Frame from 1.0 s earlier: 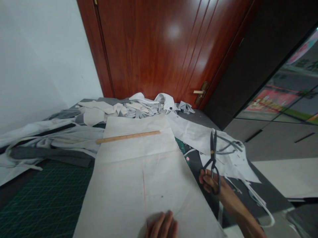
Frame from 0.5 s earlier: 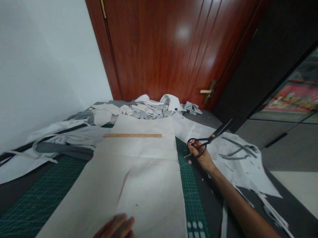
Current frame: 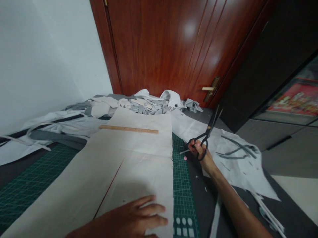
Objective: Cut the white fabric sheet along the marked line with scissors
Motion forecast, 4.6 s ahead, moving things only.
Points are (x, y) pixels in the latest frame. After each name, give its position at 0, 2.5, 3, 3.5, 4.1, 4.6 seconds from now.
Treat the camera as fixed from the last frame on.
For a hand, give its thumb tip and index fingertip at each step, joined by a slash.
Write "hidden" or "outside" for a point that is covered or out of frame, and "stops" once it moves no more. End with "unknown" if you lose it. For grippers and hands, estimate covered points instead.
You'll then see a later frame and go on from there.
black tailor scissors: (207, 134) hidden (195, 167) (197, 168) (191, 166) hidden

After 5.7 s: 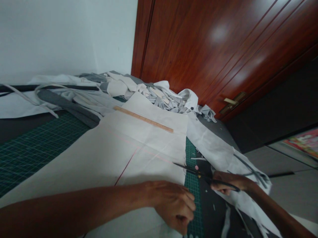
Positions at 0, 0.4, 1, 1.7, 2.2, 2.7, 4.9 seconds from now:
black tailor scissors: (204, 177) (203, 177) (203, 177) (203, 176) (206, 178) (199, 173) hidden
left hand: (184, 227)/(176, 218) (182, 234)/(175, 222) (184, 234)/(175, 221) (185, 235)/(176, 223) (183, 237)/(176, 224) (184, 237)/(176, 224) outside/(177, 229)
right hand: (210, 188)/(219, 190) (210, 187)/(222, 191) (209, 188)/(223, 191) (208, 188)/(223, 190) (213, 185)/(221, 192) (204, 178)/(214, 187) unknown

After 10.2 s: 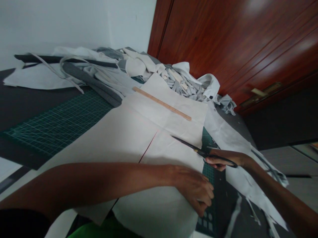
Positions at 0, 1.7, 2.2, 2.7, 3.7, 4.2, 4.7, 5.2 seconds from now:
black tailor scissors: (201, 153) hidden (201, 149) (201, 150) (200, 149) (200, 149) (197, 148) (193, 147)
left hand: (198, 211)/(194, 205) (200, 215)/(194, 206) (200, 213)/(194, 207) (202, 218)/(194, 207) (203, 218)/(194, 206) (203, 218)/(195, 207) (204, 219)/(195, 208) (206, 223)/(195, 211)

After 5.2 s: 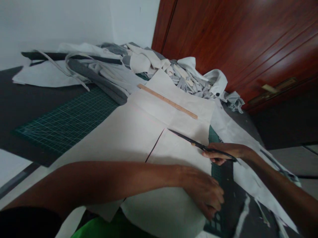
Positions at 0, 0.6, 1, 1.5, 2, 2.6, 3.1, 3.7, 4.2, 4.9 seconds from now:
black tailor scissors: (200, 145) (198, 145) (198, 146) (198, 147) (197, 146) (196, 146) (197, 145) (194, 144) (193, 143) (204, 153)
left hand: (214, 223)/(203, 210) (212, 222)/(202, 209) (207, 215)/(203, 208) (210, 222)/(202, 209) (211, 221)/(202, 209) (210, 218)/(202, 209) (211, 221)/(202, 208) stops
right hand: (202, 156)/(214, 161) (200, 156)/(211, 161) (199, 156)/(212, 162) (197, 156)/(212, 162) (196, 157)/(211, 162) (195, 156)/(212, 162) (199, 156)/(211, 160) (194, 154)/(209, 160) (192, 155)/(210, 161) (207, 163)/(221, 167)

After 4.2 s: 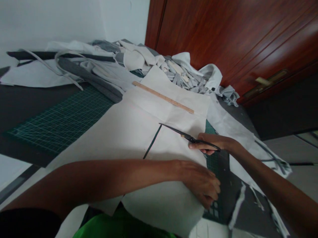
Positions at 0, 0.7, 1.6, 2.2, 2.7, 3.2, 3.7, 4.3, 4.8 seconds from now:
black tailor scissors: (189, 138) (201, 146) (218, 128) (223, 133) (227, 138) stops
rectangular white fabric piece: (168, 182) (164, 183) (181, 169) (199, 88) (231, 103) (181, 128) (181, 146) (181, 147) (175, 144)
left hand: (209, 210)/(201, 200) (208, 210)/(200, 199) (206, 141)/(203, 145) (212, 65)/(199, 68) (294, 51)/(238, 67) (182, 105)/(185, 102) (168, 122)/(171, 117) (166, 118)/(164, 117) (165, 119)/(159, 116)
right hand: (188, 148)/(206, 153) (203, 155)/(217, 159) (221, 136)/(224, 138) (228, 140)/(225, 140) (243, 126)/(239, 114) (215, 130)/(214, 125) (163, 143)/(170, 125) (177, 143)/(179, 126) (206, 137)/(208, 130)

